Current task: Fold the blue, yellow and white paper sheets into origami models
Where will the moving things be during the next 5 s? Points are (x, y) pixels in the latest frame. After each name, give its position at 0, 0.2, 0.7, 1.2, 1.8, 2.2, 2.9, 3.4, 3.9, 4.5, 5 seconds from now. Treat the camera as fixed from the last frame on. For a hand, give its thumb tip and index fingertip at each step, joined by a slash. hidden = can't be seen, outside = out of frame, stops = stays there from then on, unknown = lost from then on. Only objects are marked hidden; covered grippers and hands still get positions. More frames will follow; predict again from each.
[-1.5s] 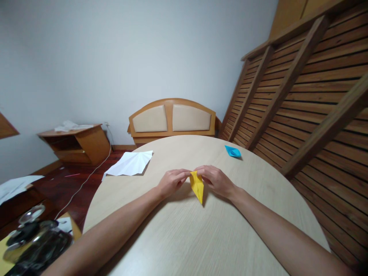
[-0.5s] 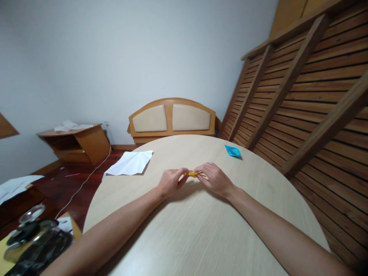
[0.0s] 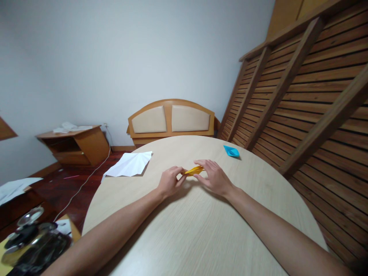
yellow origami paper: (194, 171) (194, 168) (194, 168) (196, 177) (190, 165) (190, 164) (189, 165) (188, 166) (187, 164) (189, 165) (192, 168)
left hand: (186, 175)/(187, 176) (187, 171)/(187, 174) (191, 174)/(192, 177) (194, 181)/(194, 185) (189, 172)/(187, 173) (190, 172)/(189, 173) (191, 174)/(192, 173) (192, 175)/(193, 171) (189, 173)/(192, 170) (189, 171)/(189, 173) (189, 173)/(189, 173)
right hand: (195, 175)/(193, 164) (195, 175)/(200, 153) (195, 171)/(194, 165) (195, 170)/(195, 172) (195, 168)/(198, 166) (192, 172)/(191, 171) (190, 178)/(191, 171) (191, 177)/(190, 168) (193, 174)/(190, 170) (194, 171)/(196, 166) (192, 173)/(193, 173)

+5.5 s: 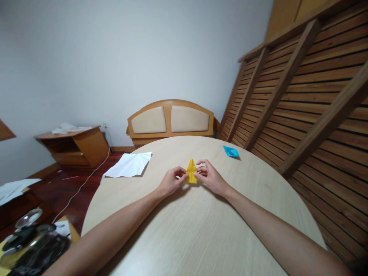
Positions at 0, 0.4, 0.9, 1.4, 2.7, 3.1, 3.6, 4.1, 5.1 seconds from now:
yellow origami paper: (191, 172) (192, 173) (191, 172) (192, 172) (192, 172) (192, 173) (192, 176) (192, 181) (193, 181)
left hand: (189, 176)/(188, 176) (190, 176)/(187, 170) (188, 175)/(190, 176) (188, 176)/(189, 168) (187, 176)/(191, 169) (187, 175)/(191, 173) (189, 175)/(190, 177) stops
right hand: (194, 174)/(196, 166) (194, 173)/(194, 171) (194, 174)/(191, 174) (194, 175)/(194, 167) (194, 176)/(191, 169) (193, 175)/(190, 171) (192, 175)/(191, 176) (193, 177)/(191, 174) (197, 171)/(194, 171)

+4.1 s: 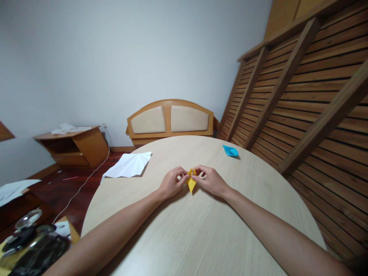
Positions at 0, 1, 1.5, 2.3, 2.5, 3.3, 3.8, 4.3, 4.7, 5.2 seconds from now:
right hand: (193, 176)/(191, 174) (197, 171)/(194, 171) (198, 171)/(193, 171) (198, 173)/(194, 173) (198, 173)/(194, 172) (198, 176)/(195, 176) (197, 175)/(195, 176) (195, 172)/(194, 173) stops

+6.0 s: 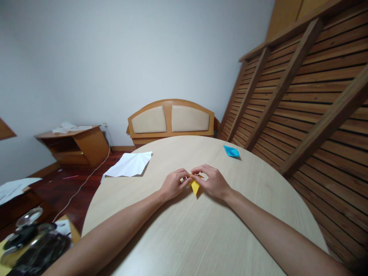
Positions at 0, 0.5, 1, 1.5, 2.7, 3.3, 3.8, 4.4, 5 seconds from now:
yellow origami paper: (195, 186) (196, 184) (197, 183) (199, 176) (242, 162) (242, 156) (243, 159) stops
white paper sheet: (130, 165) (130, 165) (130, 165) (130, 165) (130, 165) (130, 165) (130, 165) (131, 163) (199, 186)
left hand: (192, 178)/(193, 180) (192, 178)/(193, 181) (189, 179)/(193, 176) (189, 180)/(191, 176) (190, 184)/(192, 181) (189, 184)/(191, 181) (185, 180)/(186, 176) (157, 165)/(152, 165) (200, 204)/(209, 200)
right hand: (194, 176)/(191, 174) (198, 176)/(195, 169) (199, 176)/(199, 177) (202, 170)/(201, 171) (245, 155)/(247, 155) (234, 154)/(237, 152) (198, 182)/(196, 173) (199, 182)/(196, 173) (202, 170)/(198, 169)

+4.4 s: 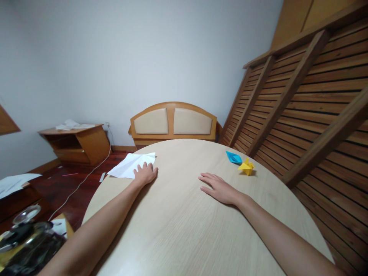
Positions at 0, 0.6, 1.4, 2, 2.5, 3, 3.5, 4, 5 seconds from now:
white paper sheet: (133, 165) (203, 194) (198, 195) (192, 190) (189, 177) (188, 174) (188, 174) (189, 174) (192, 176)
left hand: (158, 168)/(153, 167) (202, 212)/(211, 207) (191, 188)/(192, 177) (191, 195)/(194, 181) (193, 200)/(197, 187) (192, 191)/(190, 189) (191, 189)/(192, 179) (191, 188)/(195, 182) (186, 184)/(188, 179)
right hand: (201, 188)/(198, 178) (204, 176)/(200, 174) (201, 186)/(204, 173) (200, 184)/(195, 175) (200, 205)/(193, 180) (200, 185)/(199, 185) (202, 180)/(202, 182) (202, 178)/(203, 182) (198, 201)/(190, 195)

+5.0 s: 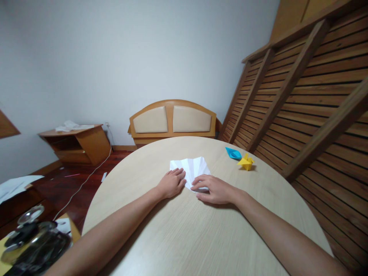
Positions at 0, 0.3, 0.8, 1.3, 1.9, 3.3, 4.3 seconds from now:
white paper sheet: (191, 172) (192, 172) (191, 172) (193, 173) (192, 172) (199, 174) (191, 172)
left hand: (186, 181)/(188, 175) (190, 185)/(188, 171) (190, 184)/(188, 172) (192, 187)/(191, 173) (187, 179)/(188, 181) (192, 195)/(198, 181) (192, 190)/(198, 184)
right hand: (198, 196)/(190, 191) (200, 197)/(191, 190) (217, 187)/(199, 180) (214, 178)/(205, 176) (214, 186)/(204, 178) (199, 178)/(196, 173) (196, 194)/(193, 176)

